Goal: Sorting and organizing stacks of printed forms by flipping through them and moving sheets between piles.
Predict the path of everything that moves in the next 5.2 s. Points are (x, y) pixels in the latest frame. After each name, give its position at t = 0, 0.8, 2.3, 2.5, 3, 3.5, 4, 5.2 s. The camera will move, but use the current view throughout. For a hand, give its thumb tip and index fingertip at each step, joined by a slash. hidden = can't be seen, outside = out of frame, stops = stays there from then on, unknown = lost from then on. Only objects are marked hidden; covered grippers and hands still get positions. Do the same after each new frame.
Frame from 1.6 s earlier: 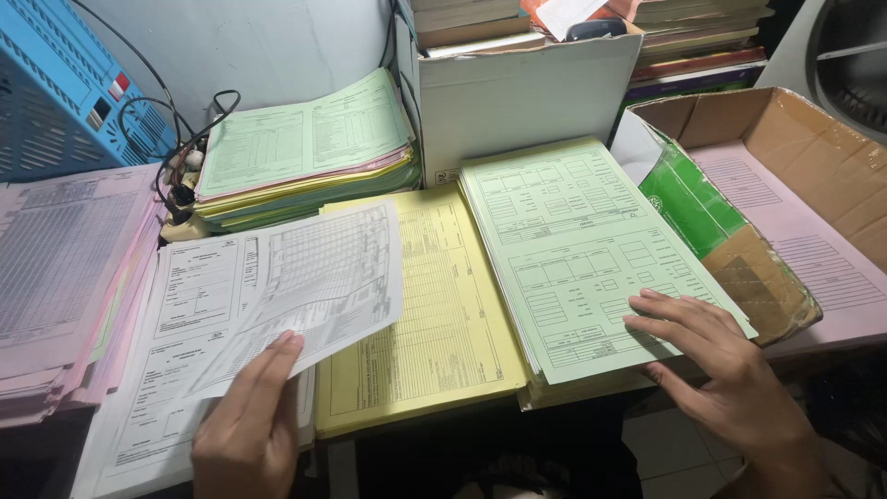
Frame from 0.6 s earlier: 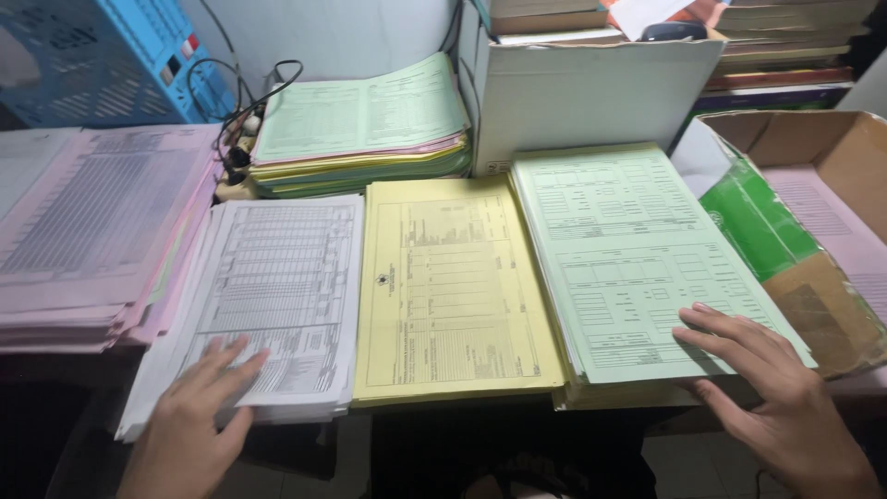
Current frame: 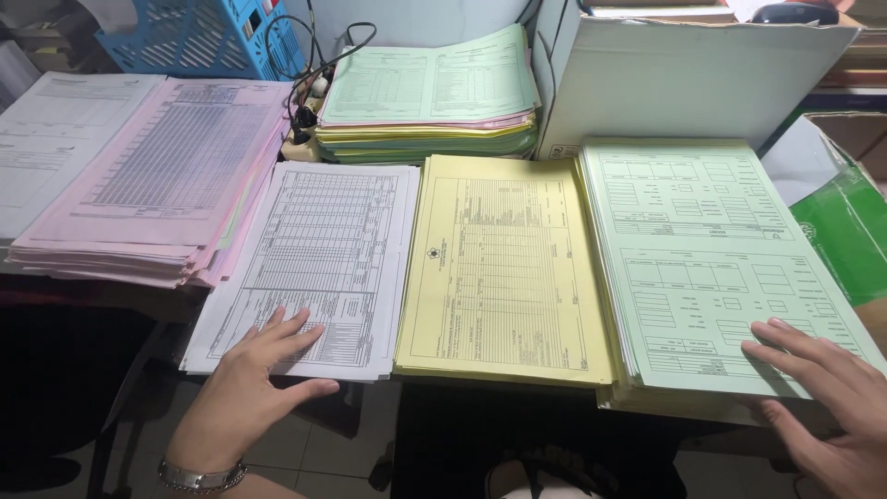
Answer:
green form with small boxes: (714, 261) (732, 257) (721, 259) (712, 267) (691, 308) (529, 206) (388, 23) (431, 81)
left hand: (335, 390)/(325, 326) (456, 353)/(455, 316) unknown
right hand: (757, 394)/(748, 344) (839, 382)/(793, 358) (802, 369)/(773, 354) (840, 378)/(777, 364) (834, 419)/(768, 408) (744, 368)/(744, 348) (735, 367)/(727, 346) (742, 366)/(729, 347)

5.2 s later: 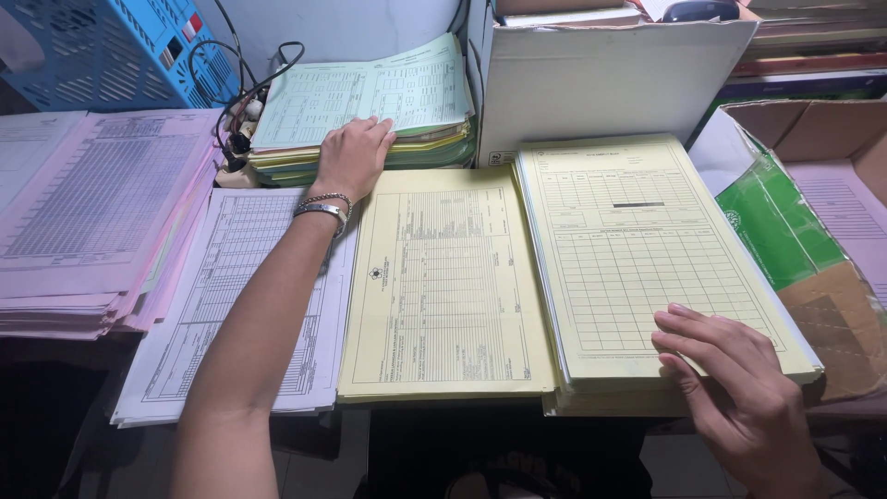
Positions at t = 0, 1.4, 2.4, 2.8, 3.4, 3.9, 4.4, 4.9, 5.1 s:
yellow form with black bar: (649, 249) (553, 269) (421, 279) (425, 276) (442, 271) stops
white form with two tables: hidden (654, 252) (654, 252) (654, 252) (654, 252) (654, 252) (654, 252) (633, 254) (634, 252)
left hand: (395, 136)/(391, 123) (427, 385)/(430, 304) (322, 355)/(341, 309) (335, 360)/(353, 315) (438, 411)/(431, 327) (448, 394)/(432, 320) stops
right hand: (668, 358)/(653, 341) (605, 383)/(560, 362) (433, 376)/(410, 360) (399, 390)/(406, 363) (606, 381)/(610, 348) (709, 366)/(713, 324) (752, 390)/(699, 342) (754, 390)/(699, 346) (743, 363)/(724, 345)

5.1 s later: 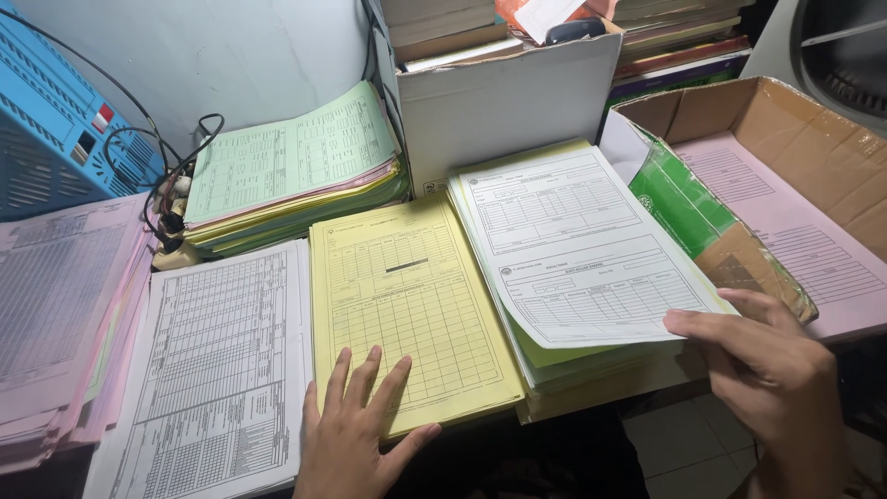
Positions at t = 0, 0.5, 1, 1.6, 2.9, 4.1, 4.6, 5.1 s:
white form with two tables: (585, 249) (589, 249) (592, 260) (573, 259) (198, 349) (235, 373) (248, 361) (245, 361)
left hand: (437, 427)/(408, 360) (436, 430)/(407, 359) (435, 431)/(409, 358) (506, 425)/(473, 363) (202, 433)/(214, 408) (246, 488)/(249, 478) (265, 477)/(269, 459) (247, 488)/(251, 484)
right hand: (701, 331)/(680, 318) (723, 313)/(707, 314) (699, 340)/(697, 344) (668, 327)/(642, 328) (641, 356)/(617, 330) (647, 355)/(624, 323) (672, 341)/(646, 310) (675, 341)/(650, 309)

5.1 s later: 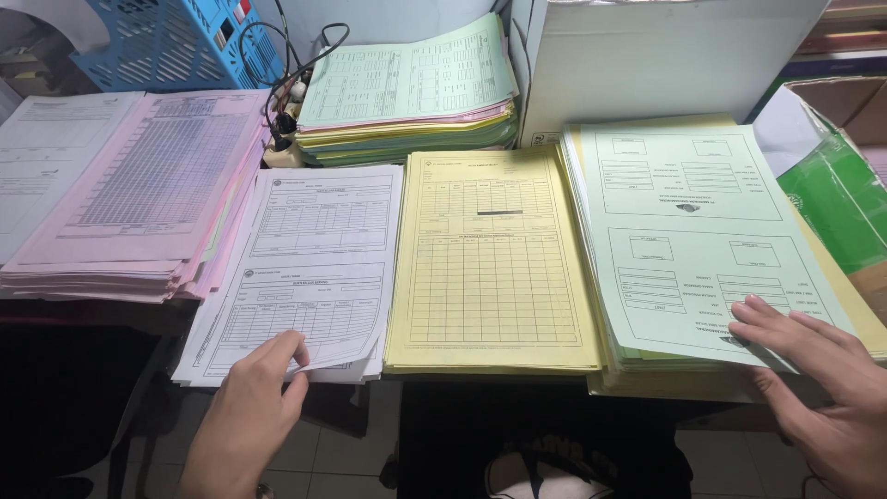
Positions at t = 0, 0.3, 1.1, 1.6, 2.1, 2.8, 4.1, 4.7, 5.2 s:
white form with two tables: (313, 269) (306, 272) (283, 282) stops
green form with logos: (700, 236) (700, 238) (668, 277) (591, 271) (351, 64) (373, 74) (387, 83) stops
left hand: (295, 377)/(299, 375) (342, 401)/(339, 341) (440, 348)/(438, 288) (502, 287)/(520, 265) (369, 141)/(359, 106) (371, 117)/(370, 116) (417, 118)/(407, 96) (483, 326)/(484, 263) (464, 332)/(460, 313)
right hand: (754, 367)/(737, 325) (749, 366)/(733, 326) (754, 379)/(689, 367) (727, 362)/(696, 352) (690, 345)/(682, 317) (699, 341)/(682, 324) (689, 345)/(675, 327) (725, 387)/(706, 341) (778, 352)/(743, 351)

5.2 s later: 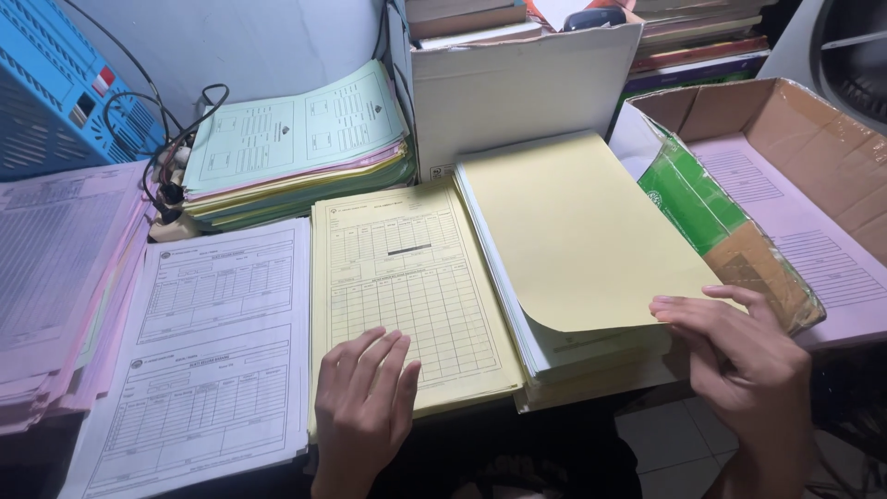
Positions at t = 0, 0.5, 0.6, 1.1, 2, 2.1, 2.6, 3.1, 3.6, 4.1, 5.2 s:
blank yellow sheet: (585, 236) (595, 256) (594, 253) (602, 258) (571, 246) (553, 250) (417, 298) (409, 294) (411, 294) (408, 298) (400, 292)
left hand: (416, 360)/(408, 342) (387, 371)/(369, 352) (385, 367)/(357, 332) (382, 362)/(360, 334) (380, 362)/(362, 339) (379, 362)/(363, 338) (308, 409)/(285, 349) (413, 417)/(390, 369) (396, 425)/(377, 364) (397, 437)/(378, 367) (388, 424)/(377, 369)
right hand: (687, 314)/(660, 319) (689, 335)/(677, 337) (701, 337)/(674, 324) (697, 352)/(656, 325) (670, 332)/(618, 313) (636, 337)/(584, 321) (484, 372)/(443, 358) (427, 403)/(426, 374) (448, 400)/(443, 381) (472, 413)/(444, 391) (449, 397)/(442, 380)

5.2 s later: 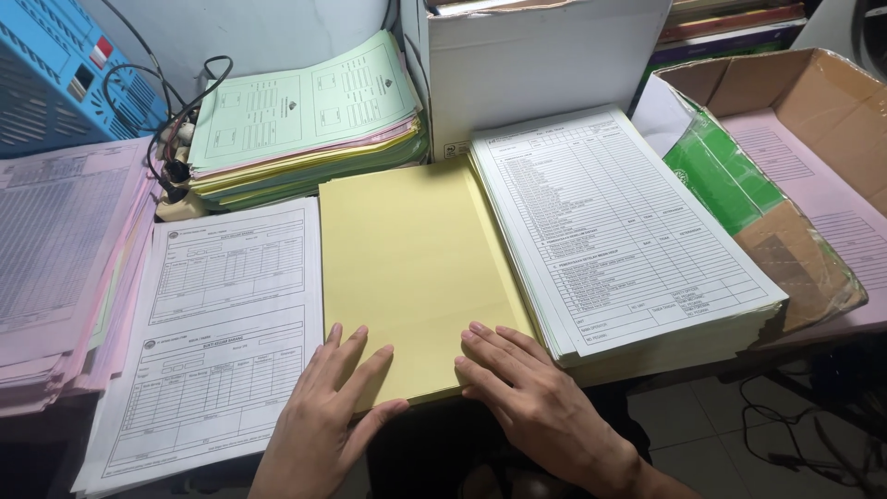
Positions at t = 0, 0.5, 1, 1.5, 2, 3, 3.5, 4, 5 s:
white checklist form: (614, 222) (614, 222) (614, 222) (614, 222) (620, 218) (623, 231) (626, 224) (626, 228) (433, 254)
left hand: (402, 408)/(390, 353) (404, 408)/(392, 353) (403, 409)/(390, 351) (402, 409)/(389, 354) (402, 410)/(390, 355) (403, 408)/(392, 356) (403, 408)/(392, 356) (413, 408)/(392, 353) (414, 354)/(410, 338)
right hand: (467, 382)/(459, 365) (469, 382)/(463, 365) (625, 387)/(611, 341) (727, 338)/(689, 298) (736, 295)/(716, 292) (725, 323)/(717, 315) (732, 299)/(737, 299) (736, 306)/(715, 306) (650, 325)/(660, 299)

